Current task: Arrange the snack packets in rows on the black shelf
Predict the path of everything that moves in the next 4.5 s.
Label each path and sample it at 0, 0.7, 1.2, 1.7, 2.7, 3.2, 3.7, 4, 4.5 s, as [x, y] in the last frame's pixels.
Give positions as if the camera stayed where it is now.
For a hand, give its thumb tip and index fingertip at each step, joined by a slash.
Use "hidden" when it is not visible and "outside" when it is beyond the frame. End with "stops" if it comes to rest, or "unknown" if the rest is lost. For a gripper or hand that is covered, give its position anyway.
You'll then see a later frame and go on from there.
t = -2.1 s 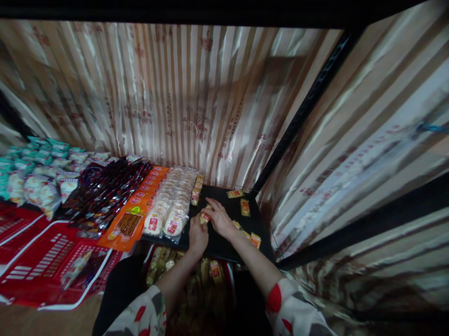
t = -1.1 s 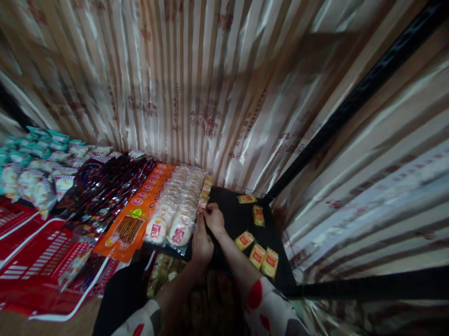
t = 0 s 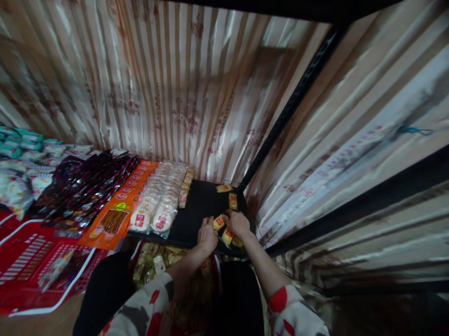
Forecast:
small yellow snack packet: [219, 222] [187, 207] [184, 198] [183, 204] [183, 206] [183, 206] hidden hidden hidden
small yellow snack packet: [227, 236] [227, 236] [227, 236] [227, 236] [217, 231] [192, 218] [182, 205] [180, 206] [182, 211]
small yellow snack packet: [237, 242] [237, 242] [237, 242] [237, 242] [237, 242] [237, 242] [237, 242] [237, 242] [231, 220]
left hand: [214, 230]/[215, 218] [189, 226]/[186, 209] [186, 229]/[187, 211] [186, 228]/[186, 212] [216, 239]/[214, 234] [191, 229]/[191, 223] [186, 231]/[186, 214] stops
right hand: [224, 215]/[225, 215] [191, 206]/[188, 199] [185, 202]/[183, 195] [189, 203]/[186, 195] [222, 230]/[219, 219] [194, 218]/[196, 211] [185, 207]/[188, 200] [183, 207]/[186, 202] [225, 220]/[227, 216]

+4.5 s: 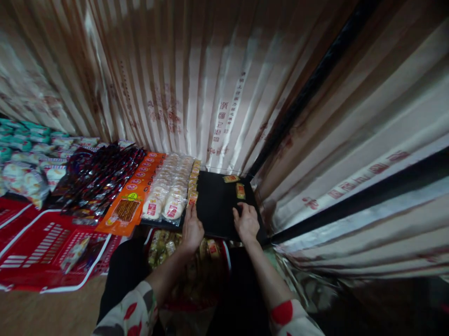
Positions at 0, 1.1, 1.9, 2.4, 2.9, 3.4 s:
small yellow snack packet: [240, 209] [190, 207] stops
small yellow snack packet: hidden hidden hidden hidden [184, 264] [201, 251]
left hand: [197, 221]/[196, 203] [186, 223]/[187, 208] [189, 220]/[191, 209] [171, 257]/[177, 249] [172, 268]/[176, 256] [199, 248]/[196, 243]
right hand: [234, 209]/[236, 205] [189, 205]/[192, 195] [192, 204]/[195, 195] [195, 253]/[189, 249] [193, 254]/[188, 247] [211, 259]/[199, 245]

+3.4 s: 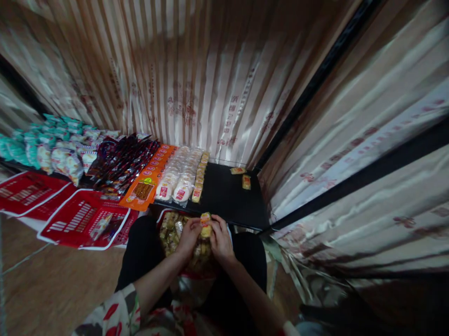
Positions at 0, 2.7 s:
small yellow snack packet: [238, 171] [230, 161]
small yellow snack packet: [206, 225] [213, 156]
left hand: [204, 224]/[201, 221] [224, 169]/[224, 168]
right hand: [214, 235]/[205, 222] [228, 166]/[232, 162]

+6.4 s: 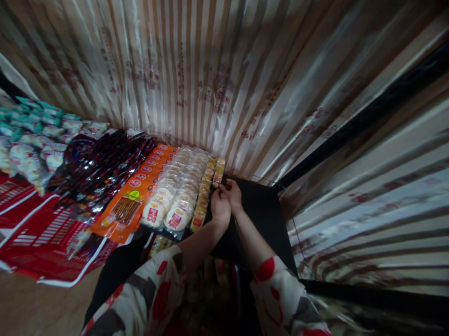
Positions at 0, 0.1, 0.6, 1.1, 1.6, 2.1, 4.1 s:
small yellow snack packet: hidden hidden hidden [174, 277] [203, 290] [215, 280] [215, 185]
right hand: [221, 184]/[225, 180] [224, 191]/[226, 187] [178, 275]/[175, 265] [181, 283]/[176, 271] [217, 305]/[207, 294] [219, 284]/[213, 254] [223, 199]/[224, 196]

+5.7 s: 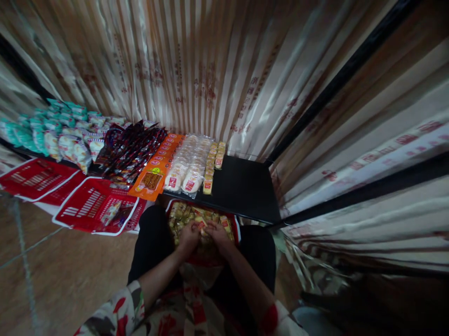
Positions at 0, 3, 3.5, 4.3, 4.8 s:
small yellow snack packet: [203, 230] [218, 166] stops
small yellow snack packet: hidden hidden hidden [232, 218] [231, 190]
left hand: [194, 228]/[199, 224] [221, 219]/[225, 217] [222, 229]/[228, 224] [223, 224]/[228, 221] [227, 199]/[228, 192]
right hand: [203, 227]/[204, 224] [225, 218]/[221, 213] [228, 225]/[225, 221] [232, 224]/[231, 217] [231, 195]/[231, 188]

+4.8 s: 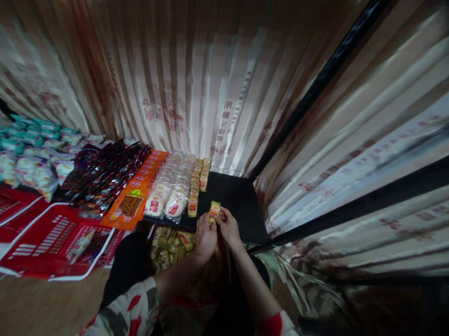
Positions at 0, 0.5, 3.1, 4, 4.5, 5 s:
small yellow snack packet: [215, 212] [206, 189] [201, 189] hidden hidden hidden
small yellow snack packet: hidden hidden [207, 246] [205, 193] stops
left hand: [212, 222]/[213, 213] [213, 199]/[213, 192] unknown
right hand: [215, 216]/[216, 208] [208, 194]/[208, 187] [209, 251]/[209, 241] [206, 198]/[206, 191] [204, 196]/[203, 190] unknown

